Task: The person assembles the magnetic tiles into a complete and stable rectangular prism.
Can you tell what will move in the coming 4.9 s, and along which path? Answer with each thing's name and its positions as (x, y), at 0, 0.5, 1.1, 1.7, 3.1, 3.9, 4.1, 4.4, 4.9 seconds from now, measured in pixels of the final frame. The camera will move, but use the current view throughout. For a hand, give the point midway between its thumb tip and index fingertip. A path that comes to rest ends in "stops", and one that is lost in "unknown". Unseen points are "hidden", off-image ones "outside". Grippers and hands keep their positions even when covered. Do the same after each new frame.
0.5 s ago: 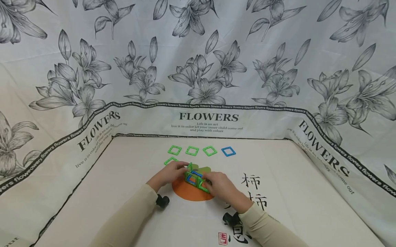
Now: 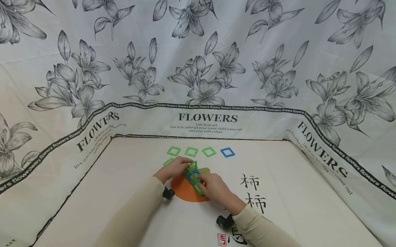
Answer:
right hand: (202, 181) (199, 177) (204, 170) (207, 177) (223, 159) (229, 156) (230, 157) (231, 159) (232, 160)

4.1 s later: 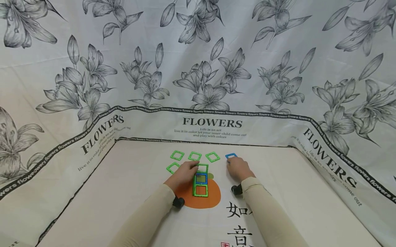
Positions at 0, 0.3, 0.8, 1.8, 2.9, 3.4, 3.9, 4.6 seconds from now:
blue square magnetic tile: (231, 157) (230, 159) (228, 163) (224, 162) (218, 173) (214, 173) (210, 173) (208, 174)
right hand: (234, 162) (235, 164) (236, 165) (231, 165) (222, 167) (219, 168) (217, 167) (215, 167)

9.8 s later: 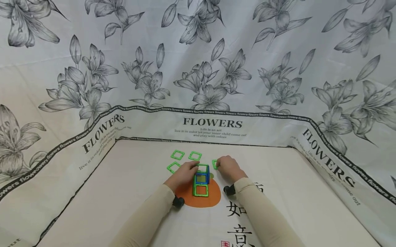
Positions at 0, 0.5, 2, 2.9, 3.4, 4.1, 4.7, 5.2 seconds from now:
green square magnetic tile: (215, 164) (216, 168) (220, 180) (215, 186) (210, 185) stops
right hand: (224, 167) (223, 168) (222, 177) (219, 180) (216, 180) (214, 180) (215, 179) (216, 167)

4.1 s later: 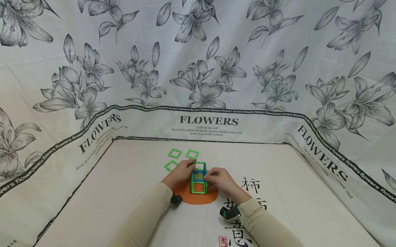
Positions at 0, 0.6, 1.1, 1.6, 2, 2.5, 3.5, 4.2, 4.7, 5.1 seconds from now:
magnetic tile assembly: (199, 178) (199, 178) (199, 178) (199, 178) (200, 178) (203, 176) (205, 173) stops
blue square magnetic tile: (205, 173) (205, 173) (205, 173) (205, 173) (206, 173) (211, 174) stops
green square magnetic tile: (206, 184) (206, 184) (206, 183) (206, 184) (206, 184) (203, 183) (198, 177) stops
left hand: (202, 161) (203, 161) (201, 162) (201, 186) (197, 187) (196, 178) (199, 170) (197, 172) (197, 171) (203, 162)
right hand: (211, 177) (212, 177) (213, 165) (204, 161) (208, 161) (216, 161) (222, 164) stops

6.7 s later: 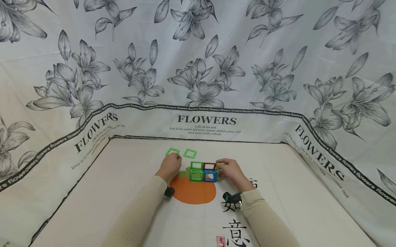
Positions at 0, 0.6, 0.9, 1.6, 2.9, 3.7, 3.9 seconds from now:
green square magnetic tile: (170, 166) (171, 166) (171, 166) (172, 168) (186, 167) (192, 170) (192, 170)
left hand: (187, 158) (178, 164) (179, 167) (181, 166) (193, 164) (199, 166) (199, 167)

